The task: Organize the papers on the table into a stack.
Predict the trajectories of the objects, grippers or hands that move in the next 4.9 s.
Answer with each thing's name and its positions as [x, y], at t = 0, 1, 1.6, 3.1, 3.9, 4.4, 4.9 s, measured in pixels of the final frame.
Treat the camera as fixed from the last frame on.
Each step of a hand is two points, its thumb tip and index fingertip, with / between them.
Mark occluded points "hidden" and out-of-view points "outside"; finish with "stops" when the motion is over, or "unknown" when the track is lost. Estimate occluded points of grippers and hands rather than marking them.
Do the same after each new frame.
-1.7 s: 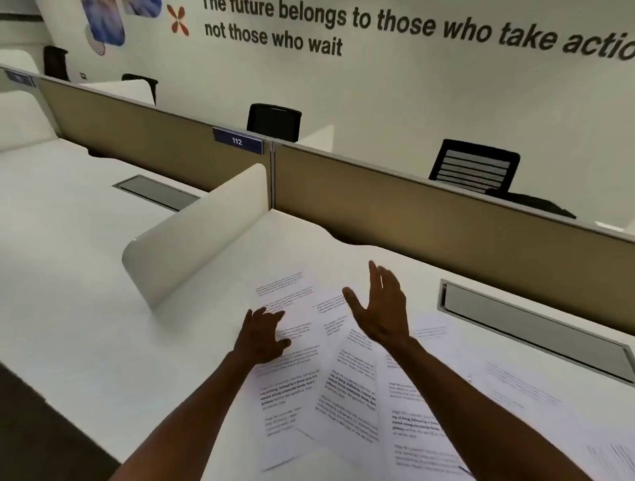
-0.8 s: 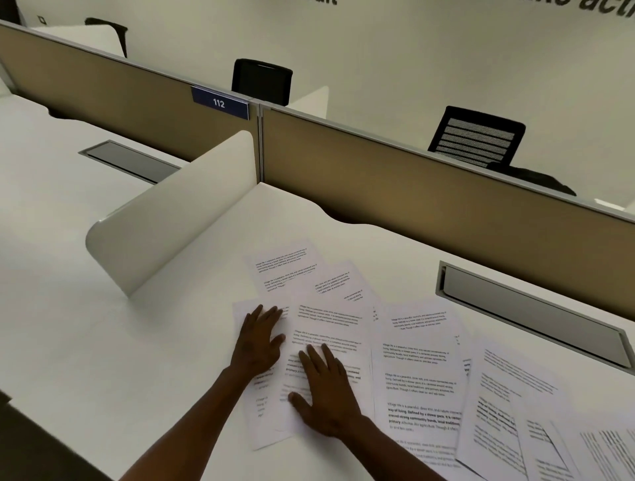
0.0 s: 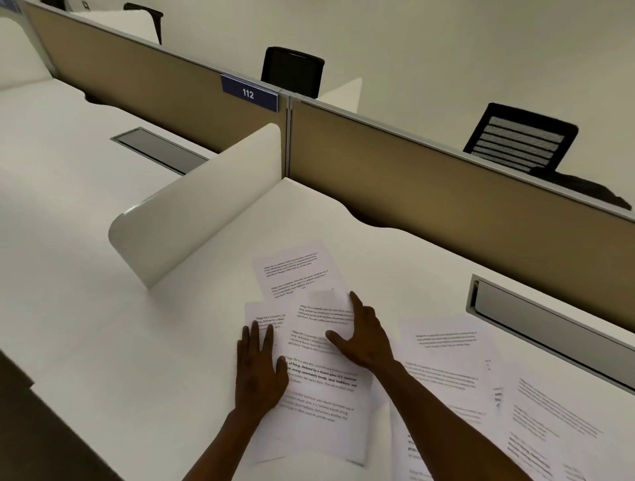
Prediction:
printed paper sheet: [322, 375] [297, 376] [286, 388] [317, 428] outside stops
printed paper sheet: [266, 377] [253, 372] [249, 377] [261, 358] [263, 363] stops
printed paper sheets: [300, 280] [286, 279] [287, 278] [321, 301] [327, 303] stops
printed paper sheet: [444, 407] [444, 407] [444, 407] [444, 407] [439, 445] [443, 447] [430, 457]
left hand: [282, 356]/[267, 326] [277, 361]/[258, 334] [266, 365]/[255, 334] [268, 389]/[248, 363] [377, 442]/[368, 401] [373, 448]/[369, 420] [428, 420]/[405, 413]
right hand: [327, 332]/[355, 293] [326, 324]/[355, 314] [322, 322]/[328, 324] [340, 378]/[348, 380] [388, 436]/[425, 409] [413, 429]/[424, 415] [397, 436]/[403, 431]

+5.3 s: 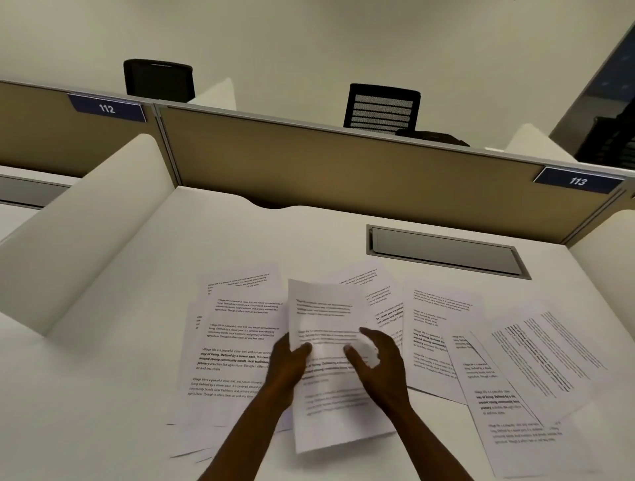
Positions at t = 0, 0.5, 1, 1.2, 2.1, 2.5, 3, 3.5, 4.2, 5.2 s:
printed paper sheet: [335, 365] [287, 376] [243, 373] [241, 373] [235, 371] [235, 371] [235, 371] [235, 371] hidden hidden
printed paper sheet: [377, 303] [377, 303] [377, 303] [377, 303] [363, 315] [346, 331] [311, 339] [255, 357] [250, 355] [250, 355]
printed paper sheet: [437, 337] [437, 337] [437, 337] [437, 337] [437, 337] [437, 337] [437, 337] [437, 337] [437, 337] [389, 346]
printed paper sheet: [501, 402] [501, 402] [501, 402] [501, 402] [501, 402] [501, 402] [501, 402] [501, 402] [501, 402] [481, 384]
left hand: [311, 347]/[311, 332] [258, 359]/[258, 344] [212, 358]/[203, 340] [205, 358]/[189, 339] [349, 338]/[328, 325] [340, 337]/[331, 324] [298, 337]/[294, 313] [221, 348]/[199, 327] [294, 347]/[279, 319] [369, 366]/[354, 347]
right hand: [346, 349]/[361, 330] [326, 344]/[324, 345] [280, 339]/[285, 326] [291, 343]/[304, 320] [348, 340]/[354, 328] [329, 350]/[335, 339] [335, 320]/[344, 318] [297, 345]/[302, 321] [364, 354]/[393, 333] [415, 362]/[427, 341]

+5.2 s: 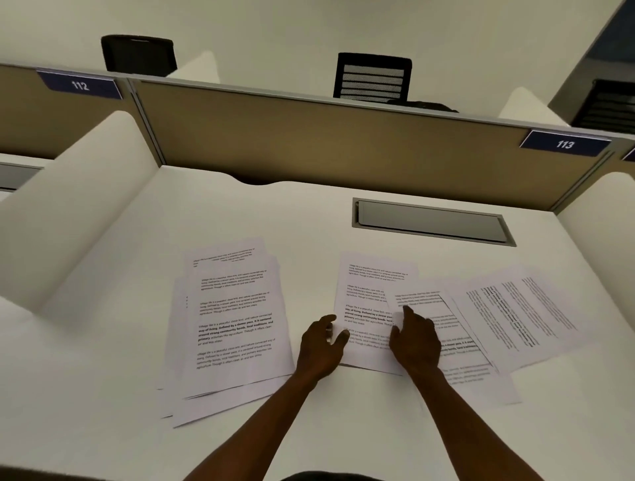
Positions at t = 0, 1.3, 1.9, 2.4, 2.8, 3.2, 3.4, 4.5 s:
printed paper sheet: [369, 312] [392, 321] [416, 326] stops
printed paper sheet: [451, 342] [418, 332] [414, 332] [414, 332] [414, 332] [414, 332] [414, 332] hidden
bunch of printed paper sheets: [516, 315] [547, 317] [542, 319] [556, 332] [558, 335] [545, 333] [540, 336] [459, 337]
left hand: [348, 330]/[335, 314] [398, 339]/[374, 318] [492, 332]/[471, 306] [507, 354]/[480, 318] [532, 344]/[483, 309] [522, 324]/[492, 320] [500, 329]/[482, 311] [405, 324]/[368, 315]
right hand: [395, 326]/[408, 307] [458, 333]/[469, 314] [509, 340]/[519, 323] [532, 338]/[557, 328] [538, 324]/[554, 323] [528, 330]/[535, 324] [522, 328]/[526, 322] [439, 349]/[445, 318]

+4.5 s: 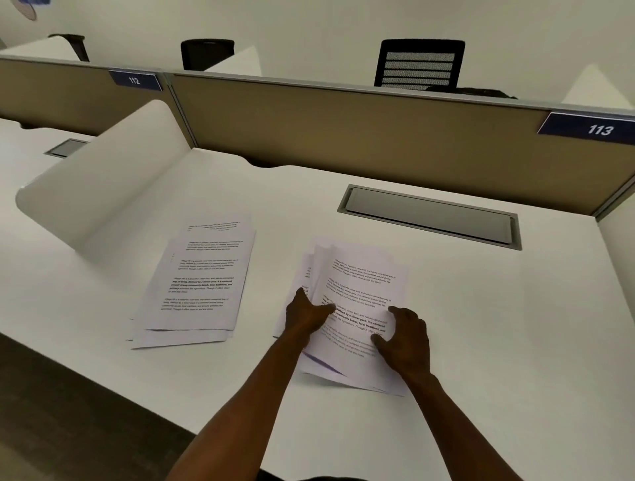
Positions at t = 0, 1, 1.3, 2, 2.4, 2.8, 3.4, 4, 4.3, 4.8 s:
bunch of printed paper sheets: [357, 315] [357, 315] [354, 315] [351, 299] [344, 302] [341, 309] [308, 324] [225, 289] [206, 283] [202, 279]
left hand: [337, 303]/[311, 290] [346, 302]/[313, 286] [340, 293]/[316, 286] [320, 290]/[318, 269] [323, 294]/[301, 276] [325, 290]/[313, 281] [282, 310]/[272, 304] [191, 284]/[183, 273] [177, 278]/[176, 263] [181, 270]/[152, 268]
right hand: [372, 335]/[392, 308] [372, 336]/[391, 309] [372, 335]/[390, 307] [372, 323]/[394, 299] [363, 333]/[381, 308] [361, 333]/[382, 305] [336, 319]/[341, 310] [261, 296]/[255, 277] [231, 283]/[235, 270] [217, 268]/[245, 263]

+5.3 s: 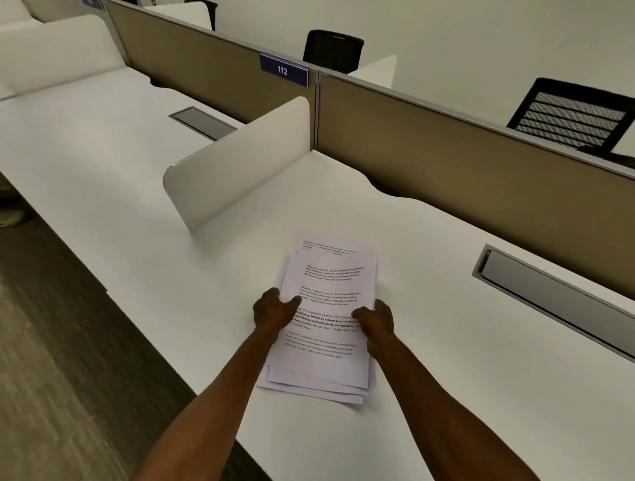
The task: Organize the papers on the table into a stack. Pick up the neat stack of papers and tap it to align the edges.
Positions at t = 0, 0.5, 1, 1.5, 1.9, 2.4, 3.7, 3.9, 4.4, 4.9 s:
bunch of printed paper sheets: [324, 319] [330, 303] [329, 296] [331, 293] [330, 288] [334, 293] [406, 299] [404, 296] [399, 309] [398, 314]
left hand: [300, 296]/[275, 290] [305, 291]/[286, 277] [308, 281]/[292, 270] [310, 275]/[295, 265] [313, 274]/[291, 261] [321, 278]/[303, 263] [368, 306]/[360, 284] [365, 303]/[361, 289] [365, 300]/[362, 282] [367, 314]/[365, 295]
right hand: [353, 314]/[359, 303] [360, 298]/[364, 283] [352, 292]/[356, 277] [354, 286]/[362, 268] [353, 279]/[357, 264] [348, 294]/[349, 287] [424, 325]/[433, 306] [423, 322]/[430, 308] [415, 329]/[425, 310] [406, 341]/[421, 322]

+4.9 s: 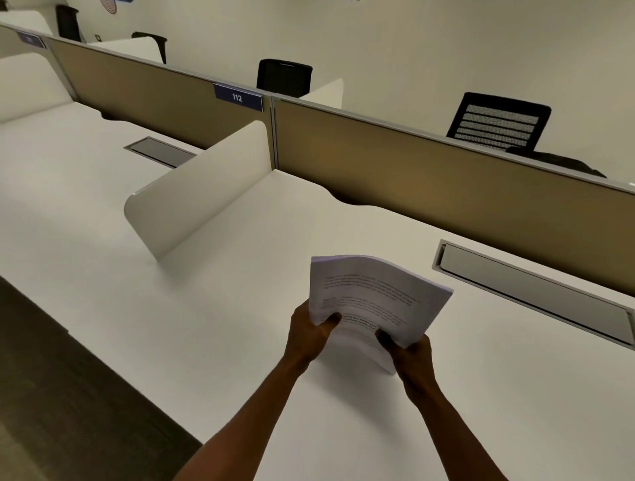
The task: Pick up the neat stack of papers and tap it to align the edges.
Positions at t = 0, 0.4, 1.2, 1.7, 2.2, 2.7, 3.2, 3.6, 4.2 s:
bunch of printed paper sheets: [367, 309] [373, 307] [377, 318] [365, 325] [365, 321] [364, 318] [382, 306] [359, 303] [367, 308]
left hand: [339, 313]/[335, 296] [341, 319]/[338, 306] [336, 258]/[338, 255] [310, 293]/[313, 285] [303, 302]/[306, 290] [305, 302]/[293, 281] [354, 275]/[356, 268] [326, 282]/[330, 280] [329, 302]/[334, 296]
right hand: [377, 333]/[388, 314] [384, 339]/[394, 325] [433, 347]/[414, 319] [418, 335]/[418, 313] [408, 342]/[413, 319] [408, 333]/[410, 325] [413, 290]/[411, 287] [397, 322]/[403, 287] [394, 325]/[395, 312]

